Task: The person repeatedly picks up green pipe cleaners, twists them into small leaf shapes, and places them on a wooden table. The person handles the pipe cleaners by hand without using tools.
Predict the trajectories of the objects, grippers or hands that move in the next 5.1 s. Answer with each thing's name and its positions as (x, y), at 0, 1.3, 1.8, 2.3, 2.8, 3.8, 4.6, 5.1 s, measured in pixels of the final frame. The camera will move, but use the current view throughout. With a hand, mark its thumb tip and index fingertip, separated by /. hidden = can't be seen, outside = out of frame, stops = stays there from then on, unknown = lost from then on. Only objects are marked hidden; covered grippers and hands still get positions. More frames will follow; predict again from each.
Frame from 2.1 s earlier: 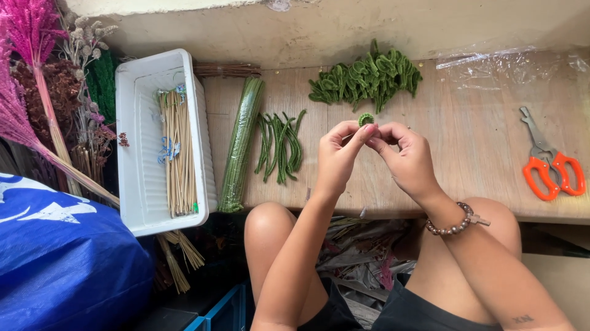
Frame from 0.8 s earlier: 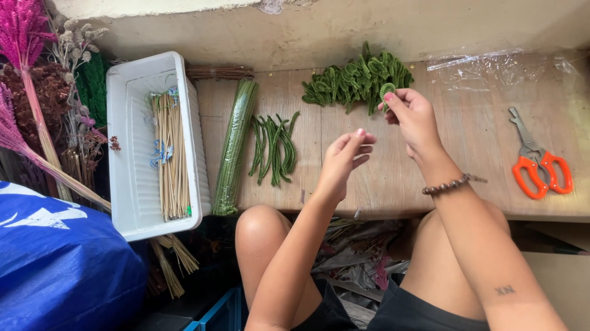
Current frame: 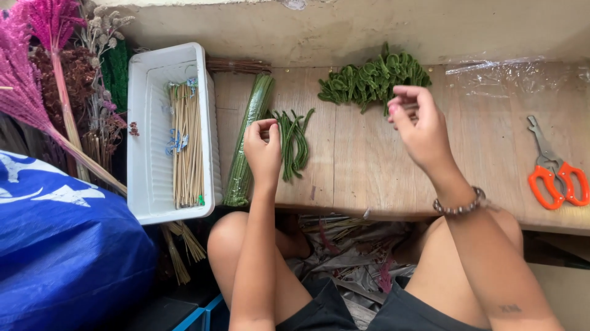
green pipe cleaner: hidden (372, 135) (381, 134) (381, 135) (375, 148) (377, 149) (368, 114) (372, 117)
left hand: (276, 127)/(275, 123) (362, 142)/(364, 138) (371, 137)/(374, 143) (376, 145)/(379, 148) (369, 151)/(372, 156) (372, 145)/(382, 135) (371, 134)/(372, 140) (372, 141)/(373, 142)
right hand: (395, 107)/(396, 90) (376, 136)/(380, 132) (388, 126)/(391, 120) (387, 130)/(386, 122) (382, 148)/(384, 143) (393, 127)/(395, 127) (380, 139)/(379, 142) (380, 141)/(382, 134)

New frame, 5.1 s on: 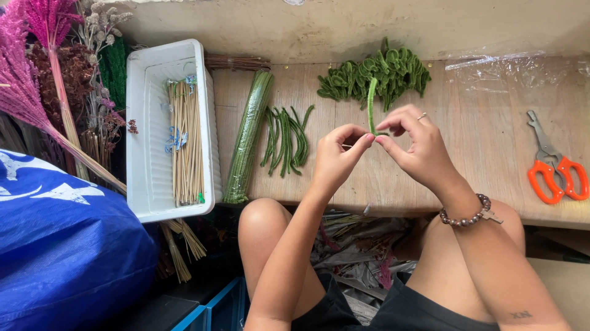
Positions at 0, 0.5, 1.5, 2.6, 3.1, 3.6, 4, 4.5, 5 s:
green pipe cleaner: (371, 111) (374, 135) (375, 136) (375, 134) (373, 131) (372, 131) (379, 142) (381, 143) (377, 127)
left hand: (371, 136)/(371, 137) (365, 137)/(362, 143) (369, 141)/(368, 139) (375, 128)/(372, 127) (372, 129)/(368, 127) (371, 128)/(370, 127) (372, 136)/(372, 135) (372, 142)/(373, 141) (370, 125)/(368, 125)

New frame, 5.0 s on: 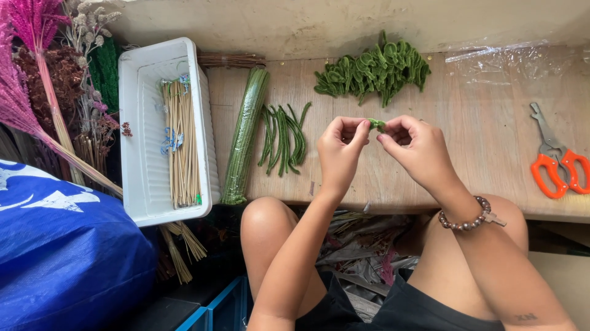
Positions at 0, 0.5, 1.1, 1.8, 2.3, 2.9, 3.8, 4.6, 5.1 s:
green pipe cleaner: (376, 124) (384, 123) (380, 126) (376, 124) (384, 128) (375, 119) (378, 112) (382, 121) (399, 68)
left hand: (368, 122)/(366, 123) (376, 124)/(378, 127) (383, 128)/(381, 124) (377, 124)/(378, 123) (375, 128)/(380, 127) (380, 120)/(384, 121) (382, 118)/(384, 122) (378, 134)/(387, 143) (347, 125)/(353, 121)
right hand: (380, 138)/(383, 130) (390, 119)/(393, 120) (392, 118)/(393, 112) (388, 121)/(386, 121) (390, 130)/(386, 129) (378, 127)/(377, 130) (376, 130)/(376, 122) (386, 115)/(386, 113) (401, 74)/(402, 73)

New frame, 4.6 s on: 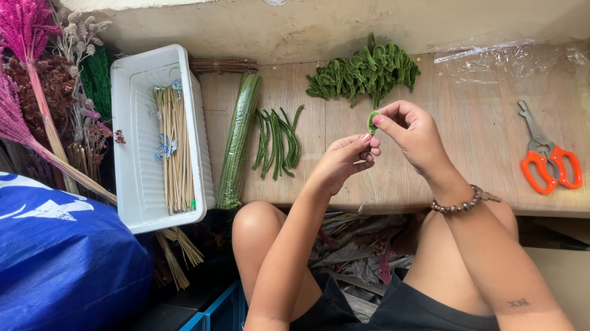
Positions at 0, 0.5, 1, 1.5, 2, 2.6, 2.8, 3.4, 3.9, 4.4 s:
green pipe cleaner: (372, 122) (388, 70) hidden hidden hidden hidden hidden hidden hidden hidden
green pipe cleaner: hidden hidden hidden hidden (290, 128) (277, 117) (320, 132) (349, 143) (355, 131) (355, 144)
left hand: (369, 135)/(378, 143) (338, 127)/(345, 123) (270, 124)/(268, 118) (285, 150)/(276, 151) (281, 139)/(281, 140) (275, 127)/(278, 121) (321, 135)/(325, 127) (353, 133)/(352, 129) (353, 138)/(353, 137) (352, 148)/(353, 150)
right hand: (376, 116)/(376, 114) (390, 75)/(391, 75) (410, 44)/(425, 25) (381, 122)/(387, 94) (347, 134)/(344, 117) (334, 142)/(329, 126) (336, 134)/(331, 123) (361, 125)/(360, 116) (358, 129)/(359, 112) (359, 141)/(359, 142)

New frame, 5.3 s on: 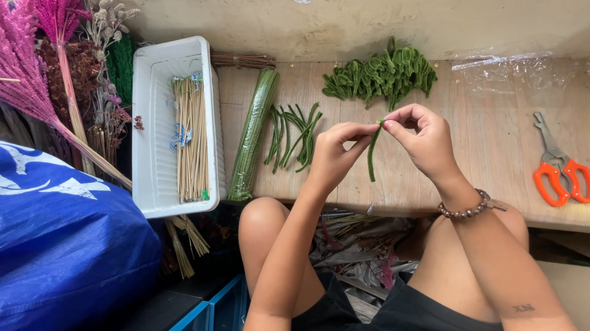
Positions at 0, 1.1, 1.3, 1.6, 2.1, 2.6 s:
green pipe cleaner: (372, 147) (370, 105) (373, 103) (377, 101) (379, 124) (388, 125)
left hand: (374, 136)/(380, 127) (367, 125)/(369, 134) (369, 126)/(369, 135) (370, 124)/(370, 132) (372, 121)/(370, 128) (381, 126)/(378, 119)
right hand: (385, 123)/(386, 117) (373, 131)/(377, 131) (377, 130)/(376, 132) (387, 123)/(381, 128) (390, 123)/(385, 123) (389, 124)/(389, 125)

